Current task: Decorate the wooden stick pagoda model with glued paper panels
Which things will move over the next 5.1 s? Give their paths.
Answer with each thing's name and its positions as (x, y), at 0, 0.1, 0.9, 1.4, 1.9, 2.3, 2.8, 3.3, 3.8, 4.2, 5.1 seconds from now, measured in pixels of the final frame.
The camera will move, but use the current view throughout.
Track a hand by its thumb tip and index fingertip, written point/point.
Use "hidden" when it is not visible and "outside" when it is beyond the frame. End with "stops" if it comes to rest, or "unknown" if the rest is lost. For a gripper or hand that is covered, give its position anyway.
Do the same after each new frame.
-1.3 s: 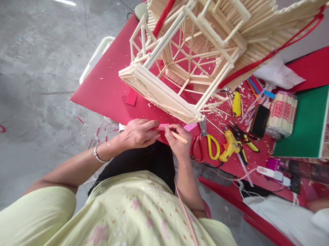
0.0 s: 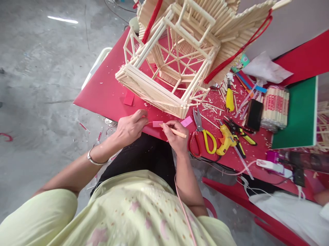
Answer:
short wooden stick tool: (177, 133) (177, 133) (169, 133) (173, 133) (169, 131) (168, 131) (168, 131) (168, 131) (159, 137) (158, 137) (171, 134)
left hand: (144, 122)/(146, 123) (140, 122)/(144, 123) (146, 131)/(148, 129) (149, 132)/(149, 129) (149, 132)/(149, 129) (149, 132)/(150, 128) (148, 134)/(150, 129) stops
right hand: (164, 124)/(165, 126) (164, 124)/(165, 124) (160, 126)/(159, 120) (162, 124)/(160, 121) (156, 124)/(158, 125) (156, 124)/(158, 125) (156, 124)/(158, 125) (155, 124)/(158, 125) (152, 129)/(153, 119) (152, 130)/(152, 119) (163, 125)/(160, 119)

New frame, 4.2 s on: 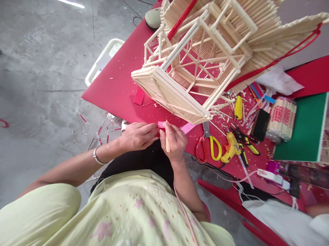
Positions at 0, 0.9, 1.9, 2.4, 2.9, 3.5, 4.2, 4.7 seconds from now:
short wooden stick tool: (168, 141) (181, 139) (173, 143) (177, 145) (176, 145) (186, 138) (184, 139) (183, 138)
small pink paper strip: (163, 125) (164, 125) (165, 126) (175, 128) (172, 129) stops
small red paper strip: hidden hidden (164, 132) (159, 124) (155, 121) (155, 118) stops
left hand: (155, 139)/(157, 132) (156, 138)/(159, 132) (156, 138)/(158, 131) (155, 136)/(155, 129) (157, 139)/(158, 128) (165, 139)/(166, 130) stops
right hand: (161, 133)/(163, 122) (174, 129)/(171, 122) (166, 135)/(168, 123) (171, 138)/(174, 126) (170, 139)/(172, 126) (175, 128)/(177, 129) stops

